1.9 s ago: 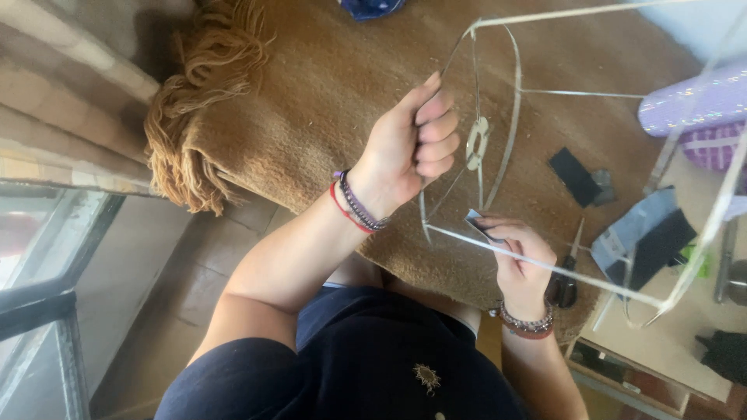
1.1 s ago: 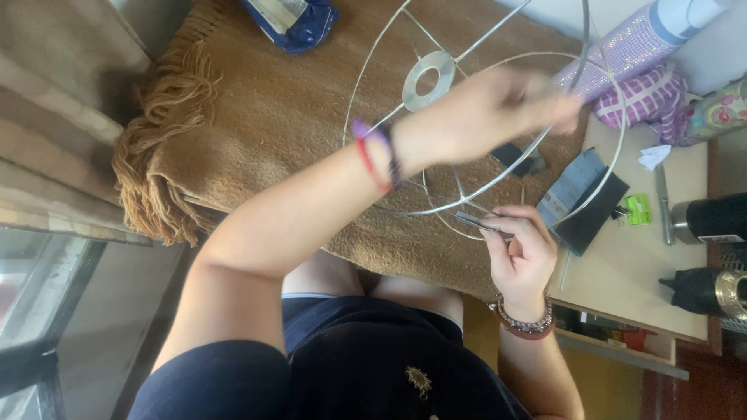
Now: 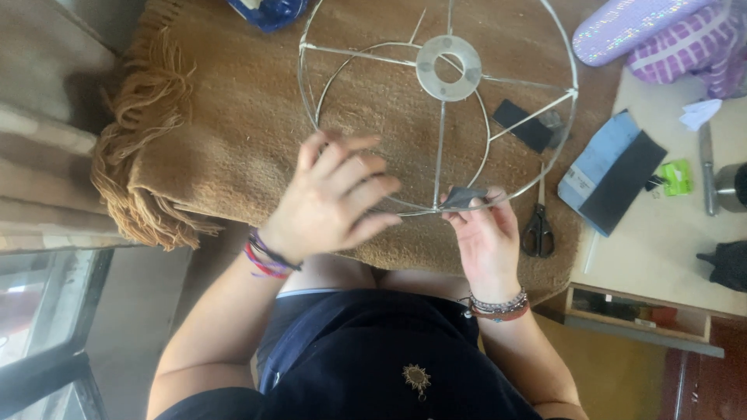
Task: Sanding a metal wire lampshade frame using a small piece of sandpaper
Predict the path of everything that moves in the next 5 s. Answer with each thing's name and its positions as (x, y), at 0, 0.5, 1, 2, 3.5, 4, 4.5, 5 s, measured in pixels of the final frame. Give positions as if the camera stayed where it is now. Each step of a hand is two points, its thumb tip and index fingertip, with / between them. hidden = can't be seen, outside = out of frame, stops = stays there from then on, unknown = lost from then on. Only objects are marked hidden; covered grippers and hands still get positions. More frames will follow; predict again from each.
metal wire lampshade frame: (430, 93) (427, 100) (430, 90) (434, 97) (430, 117) (438, 99) stops
small folded blue-backed sandpaper piece: (465, 198) (445, 210) (445, 208) (457, 212) (449, 243) (493, 249) (565, 288) (596, 295)
left hand: (405, 223)/(392, 189) (422, 208)/(395, 201) (442, 203)/(399, 200) (432, 213)/(393, 213) (399, 261)/(368, 259) (444, 240)/(436, 193) (568, 279)/(582, 285) (574, 284)/(598, 290)
right hand: (474, 202)/(476, 196) (453, 213)/(451, 207) (443, 214)/(438, 211) (454, 212)/(442, 229) (444, 237)/(436, 238) (491, 249)/(482, 247) (575, 284)/(564, 284) (642, 321)/(666, 307)

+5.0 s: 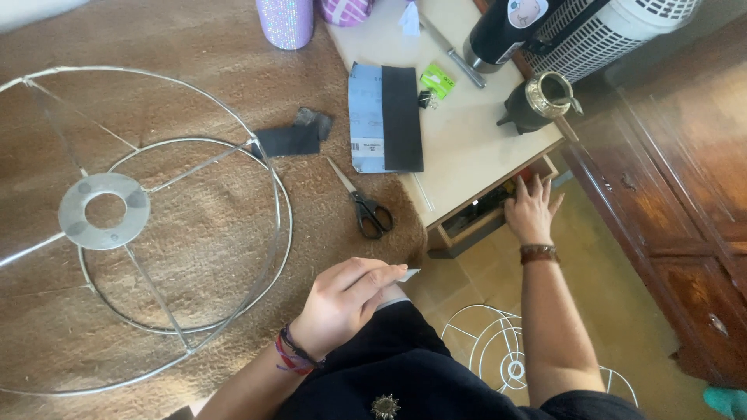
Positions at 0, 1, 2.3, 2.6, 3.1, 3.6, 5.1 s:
metal wire lampshade frame: (140, 228) (140, 228) (104, 265) (101, 266) (72, 303) (107, 272) (126, 213)
small folded blue-backed sandpaper piece: (406, 275) (330, 326) (265, 323) (228, 339) (257, 311) (176, 341) (228, 322)
left hand: (387, 279)/(403, 272) (322, 340)/(327, 323) (155, 411)/(156, 382) (140, 411)/(141, 402) outside/(5, 416) (71, 311)/(31, 331) (246, 368)/(232, 380)
right hand: (510, 200)/(518, 175) (338, 327)/(329, 317) (275, 325)/(260, 325) (245, 338)/(228, 340) (272, 331)/(261, 292) (207, 342)/(172, 356) (250, 332)/(228, 328)

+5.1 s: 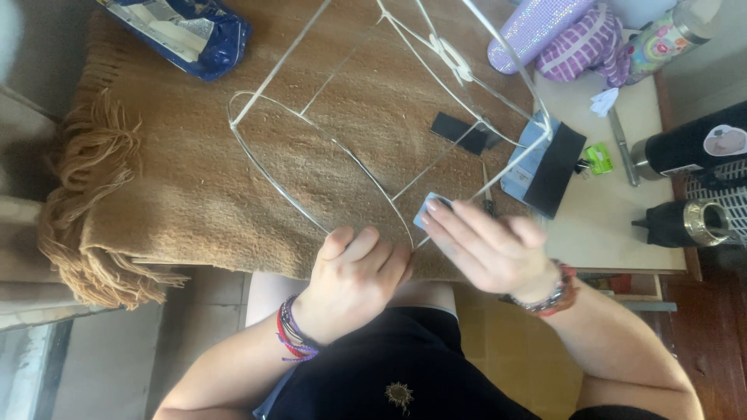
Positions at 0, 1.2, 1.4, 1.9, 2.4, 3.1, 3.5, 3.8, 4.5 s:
metal wire lampshade frame: (391, 105) (364, 100) (357, 95) (359, 96) (375, 107) (391, 113) (398, 119) (396, 114) (385, 103)
small folded blue-backed sandpaper piece: (432, 212) (415, 209) (420, 191) (475, 123) (493, 162) (468, 202) (456, 235) (446, 235) (456, 186)
left hand: (419, 254)/(397, 258) (384, 242)/(368, 247) (379, 239)/(361, 244) (382, 242)/(362, 247) (402, 251)/(376, 276) (397, 257)/(385, 282) (408, 260)/(389, 287) (407, 253)/(389, 276) (412, 250)/(388, 249)
right hand: (442, 229)/(428, 217) (432, 212)/(404, 210) (431, 202)/(405, 200) (478, 148)/(460, 130) (502, 172)/(489, 157) (502, 220)/(457, 195) (465, 260)/(437, 237) (448, 262)/(427, 242) (475, 205)/(449, 183)

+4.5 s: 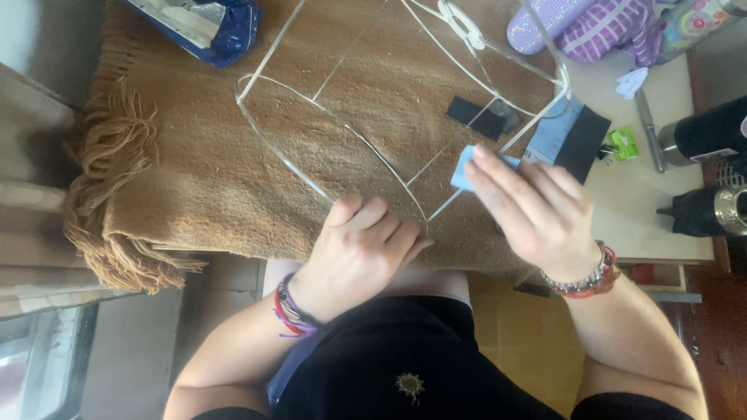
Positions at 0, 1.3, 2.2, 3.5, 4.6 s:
metal wire lampshade frame: (403, 84) (386, 61) (390, 71) (401, 97) (402, 95)
small folded blue-backed sandpaper piece: (476, 170) (445, 182) (449, 163) (443, 166) (444, 167)
left hand: (428, 237)/(404, 235) (414, 213)/(371, 201) (423, 220)/(378, 208) (400, 245)/(368, 214) (392, 243)/(360, 216)
right hand: (495, 190)/(468, 167) (443, 197)/(435, 187) (451, 180)/(433, 172) (470, 187)/(427, 183) (462, 180)/(425, 183)

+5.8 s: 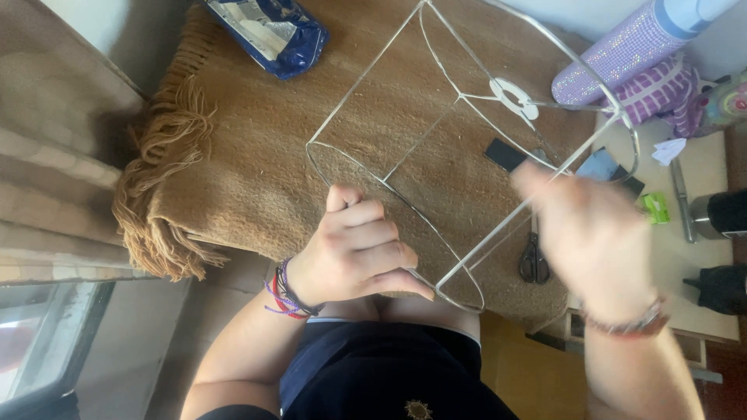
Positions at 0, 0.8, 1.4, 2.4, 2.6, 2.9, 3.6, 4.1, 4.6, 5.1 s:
metal wire lampshade frame: (473, 146) (440, 153) (422, 138) (402, 115) (403, 119) (451, 136) (481, 170) (472, 187) (374, 165) (370, 170)
small folded blue-backed sandpaper piece: (528, 181) (457, 232) (462, 247) (469, 206) (460, 213) (499, 229) (532, 241) (551, 238) (444, 221) (392, 238)
left hand: (432, 299)/(406, 261) (413, 305)/(381, 275) (425, 289)/(395, 262) (456, 271)/(417, 238) (428, 242)/(427, 247) (490, 287)/(481, 241) (477, 325)/(465, 268) (450, 314)/(421, 272) (414, 295)/(381, 266) (413, 282)/(383, 272)
right hand: (534, 179)/(528, 171) (476, 231)/(463, 226) (455, 261)/(458, 226) (468, 215)/(476, 200) (459, 220)/(467, 204) (500, 232)/(507, 213) (524, 240)/(526, 230) (543, 237)/(543, 230) (443, 221)/(435, 212) (389, 254)/(381, 244)

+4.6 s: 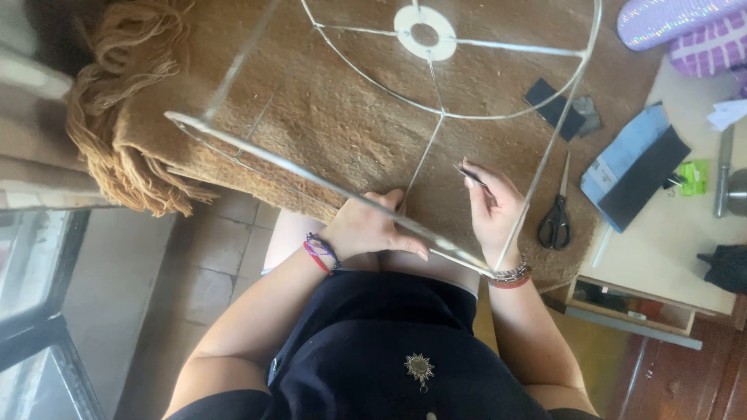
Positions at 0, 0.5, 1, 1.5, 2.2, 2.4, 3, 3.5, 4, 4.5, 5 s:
metal wire lampshade frame: (397, 99) (392, 105) (407, 100) (391, 105) (374, 90) (370, 88) (367, 83) (362, 86) (338, 67) (336, 57) (378, 80)
small folded blue-backed sandpaper piece: (472, 176) (411, 190) (417, 183) (433, 144) (436, 133) (415, 174) (452, 130) (420, 191) (452, 137) (419, 178) (433, 182)
left hand: (429, 256)/(393, 219) (431, 244)/(395, 227) (427, 252)/(391, 231) (427, 251)/(392, 227) (428, 250)/(393, 225) (427, 249)/(391, 226) (419, 265)/(389, 236) (418, 259)/(388, 234) (403, 267)/(386, 239) (400, 258)/(383, 234) (424, 264)/(392, 239)
right hand: (471, 176)/(463, 164) (405, 208)/(396, 195) (416, 201)/(400, 189) (439, 163)/(418, 150) (441, 152)/(423, 135) (419, 199)/(398, 181) (455, 149)/(439, 131) (422, 206)/(399, 190) (456, 155)/(436, 142) (428, 199)/(402, 180) (430, 200)/(413, 192)

